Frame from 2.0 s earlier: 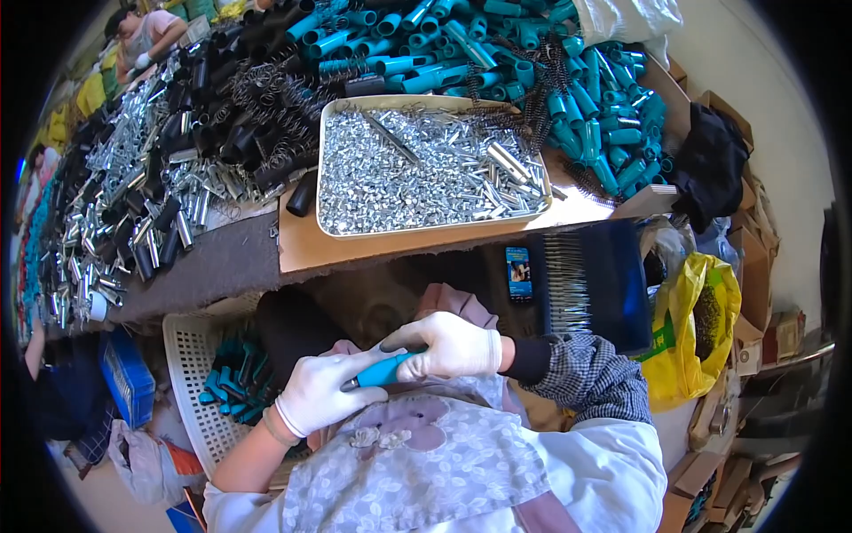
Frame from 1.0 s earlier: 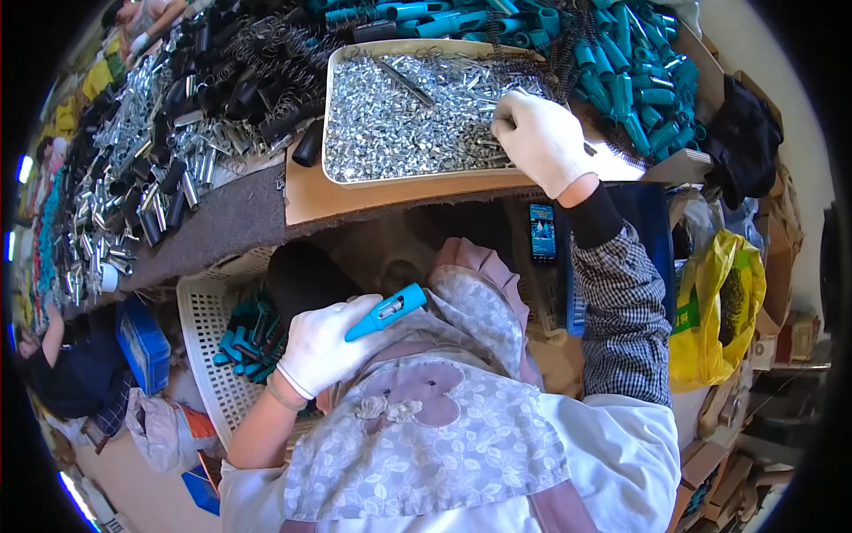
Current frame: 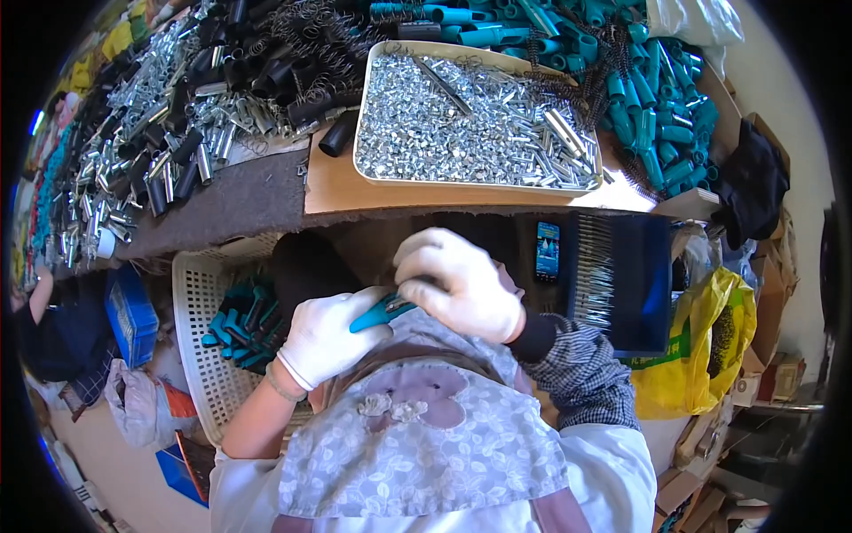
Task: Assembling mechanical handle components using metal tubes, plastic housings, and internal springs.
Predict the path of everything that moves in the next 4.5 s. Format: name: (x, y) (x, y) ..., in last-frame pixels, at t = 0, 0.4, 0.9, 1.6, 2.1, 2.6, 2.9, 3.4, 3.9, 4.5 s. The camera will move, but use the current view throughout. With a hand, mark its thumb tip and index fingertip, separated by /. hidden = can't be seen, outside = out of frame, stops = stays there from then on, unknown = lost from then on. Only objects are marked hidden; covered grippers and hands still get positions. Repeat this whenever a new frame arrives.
teal slotted plastic housing: (382, 312) (373, 317) (367, 322) (405, 305) (349, 327) (358, 333) (374, 299) (360, 278) (348, 269) (362, 273)
left hand: (387, 329)/(384, 298) (387, 331)/(384, 299) (368, 339)/(378, 307) (390, 330)/(389, 292) (352, 340)/(349, 274) (371, 345)/(361, 290) (363, 328)/(361, 288) (356, 311)/(344, 275) (341, 301)/(329, 261) (354, 312)/(341, 269)
right hand: (413, 286)/(412, 277) (398, 323)/(397, 307) (388, 318)/(392, 295) (480, 121)/(474, 115) (373, 320)/(371, 311) (387, 337)/(384, 315) (431, 158)/(437, 152) (446, 121)/(449, 117) (428, 232)/(437, 220) (374, 303)/(379, 291)

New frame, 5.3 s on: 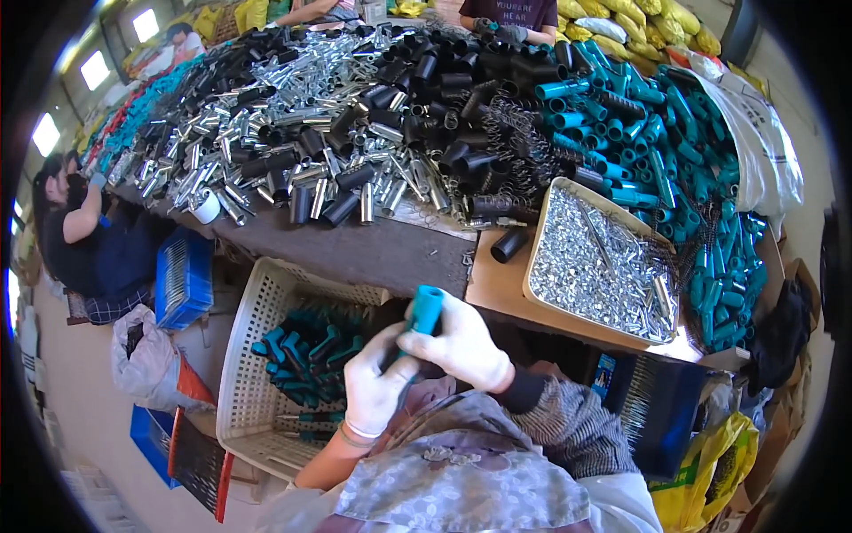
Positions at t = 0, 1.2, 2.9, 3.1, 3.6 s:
teal slotted plastic housing: (422, 317) (507, 409) (518, 343) (518, 335) (518, 350)
long dark coil spring: hidden (546, 374) (511, 344) (516, 331) (518, 346)
left hand: (413, 357)/(405, 329) (516, 401)/(513, 394) (525, 374)/(516, 322) (531, 365)/(514, 316) (530, 381)/(512, 330)
right hand: (400, 341)/(410, 315) (552, 382)/(546, 344) (570, 322)/(557, 318) (605, 154)/(602, 136) (626, 140)/(637, 131)

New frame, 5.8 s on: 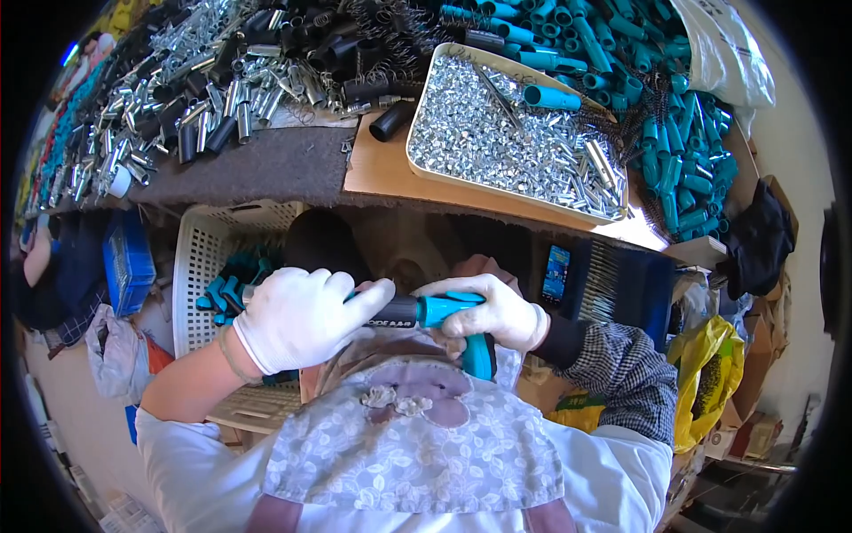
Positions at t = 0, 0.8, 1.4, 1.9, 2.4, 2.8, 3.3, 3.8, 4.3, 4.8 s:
teal slotted plastic housing: hidden hidden hidden hidden (398, 254) (427, 254) (429, 272) (440, 293) (436, 298) (438, 302)
black plastic sleeve: (390, 314) (371, 292) (372, 335) (376, 331) (432, 294) (461, 288) hidden hidden hidden hidden
teal pistol-grip handle: (466, 320) (437, 266) (454, 338) (455, 330) (469, 334) (469, 323) (503, 279) (512, 302) (522, 302) (522, 300)
metal nozzle tip: hidden hidden hidden hidden hidden hidden (347, 231) (362, 269) (354, 275) (354, 282)
left hand: (354, 330)/(378, 293) (388, 319)/(377, 298) (381, 318)/(374, 299) (376, 323)/(371, 307) (359, 139)/(360, 123) (355, 119)/(355, 110) (350, 232)/(355, 222) (357, 287)/(375, 259) (347, 285)/(351, 261) (346, 294)/(358, 273)
right hand: (446, 335)/(416, 294) (476, 291)/(466, 255) (489, 264)/(462, 239) (478, 271)/(454, 259) (404, 277)/(393, 264) (419, 267)/(402, 255) (410, 283)/(406, 231) (412, 306)/(407, 272) (409, 305)/(408, 276) (413, 311)/(411, 279)

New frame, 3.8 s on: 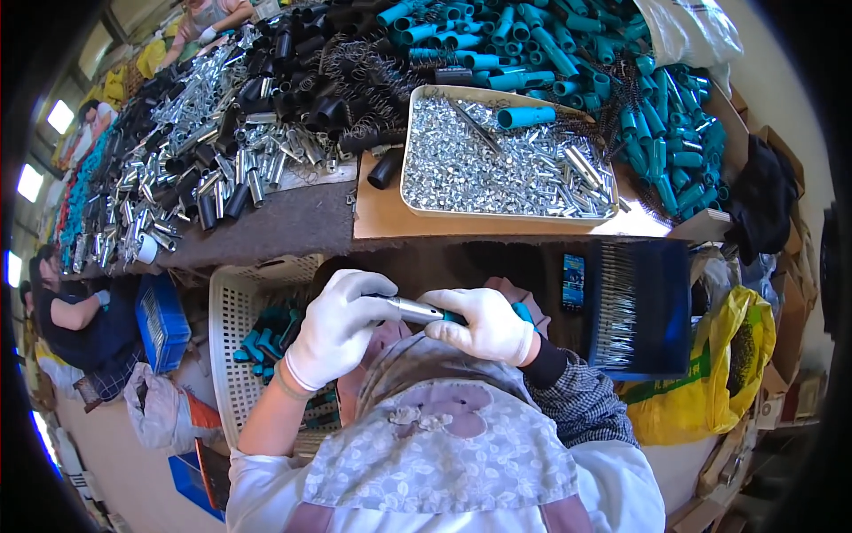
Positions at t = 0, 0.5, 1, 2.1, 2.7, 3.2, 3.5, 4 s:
teal slotted plastic housing: (454, 317) (451, 322) (455, 326) hidden hidden hidden hidden (328, 291)
teal pistol-grip handle: (522, 314) (531, 313) (532, 311) (419, 328) (435, 314) (376, 314) (333, 313) (255, 308)
metal nozzle tip: (379, 305) (374, 311) (374, 317) hidden hidden hidden hidden (359, 284)
left hand: (378, 321)/(389, 295) (368, 321)/(370, 299) (368, 329)/(377, 309) (428, 340)/(416, 318) (443, 322)/(429, 314) (437, 312)/(432, 310) (443, 317)/(439, 317) (255, 334)/(242, 312)
right hand: (430, 332)/(421, 303) (428, 332)/(424, 306) (433, 337)/(428, 308) (412, 305)/(409, 297) (419, 285)/(414, 279) (419, 282)/(418, 281) (422, 286)/(419, 286) (470, 276)/(461, 274)

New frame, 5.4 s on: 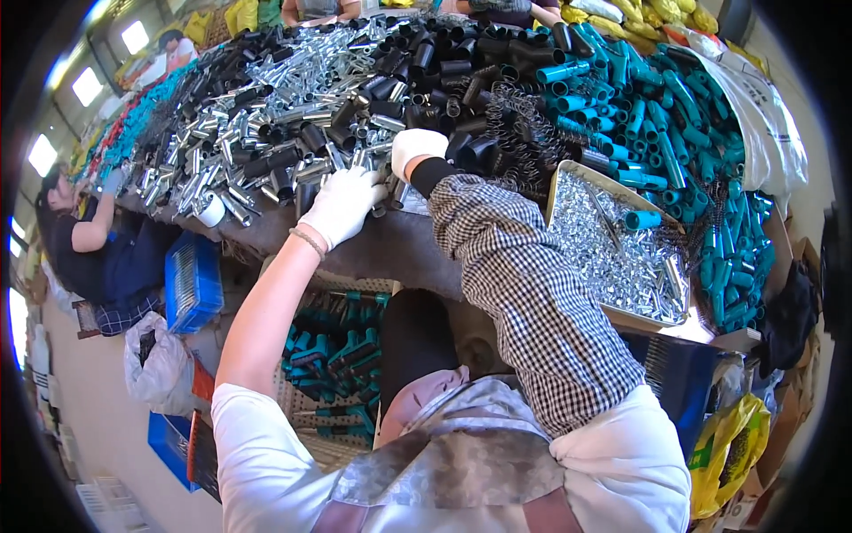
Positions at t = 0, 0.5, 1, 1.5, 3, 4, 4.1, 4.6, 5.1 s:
silver metal tube: hidden (383, 252) (392, 332) (385, 329) (524, 397) (529, 383) (533, 374) (484, 361) (472, 383)
slotted metal barrel: hidden (418, 187) (366, 313) (427, 335) (538, 391) (544, 378) (550, 366) (496, 348) (498, 370)
thin metal firing pin: hidden hidden hidden hidden hidden (610, 378) (584, 380) (522, 391) (577, 369)
left hand: (366, 201)/(377, 194) (392, 258)/(384, 243) (410, 345)/(404, 326) (390, 330)/(379, 305) (528, 406)/(532, 388) (531, 397)/(532, 376) (533, 392)/(534, 365) (479, 374)/(482, 354) (486, 395)/(484, 370)
right hand: (399, 154)/(401, 155) (448, 161)/(445, 164) (416, 211)/(430, 207) (475, 286)/(476, 270) (640, 364)/(636, 359) (627, 371)/(625, 363) (595, 380)/(591, 369) (519, 401)/(510, 387) (591, 378)/(586, 374)

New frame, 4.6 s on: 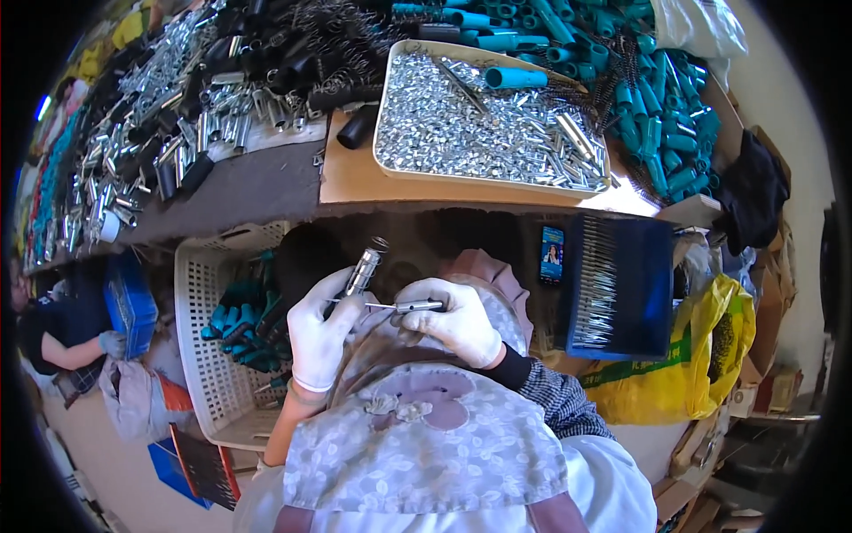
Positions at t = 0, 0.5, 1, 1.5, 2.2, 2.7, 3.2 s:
silver metal tube: (357, 280) (344, 308) (371, 324) (375, 330) (379, 324) (368, 319) (373, 319)
slotted metal barrel: (367, 263) (370, 287) (399, 309) (404, 317) (407, 308) (395, 303) (396, 307)
thin metal firing pin: (410, 306) (472, 267) (449, 287) (438, 302) (433, 295) (429, 288) (433, 297)
left hand: (353, 297)/(355, 273) (364, 319)/(354, 290) (385, 332)/(383, 303) (390, 341)/(389, 313) (391, 334)/(385, 309) (380, 331)/(373, 305) (374, 334)/(372, 305)
right hand: (408, 318)/(396, 304) (492, 274)/(487, 270) (452, 296)/(446, 286) (433, 315)/(432, 294) (464, 272)/(427, 259) (463, 268)/(432, 265) (453, 293)/(427, 289)

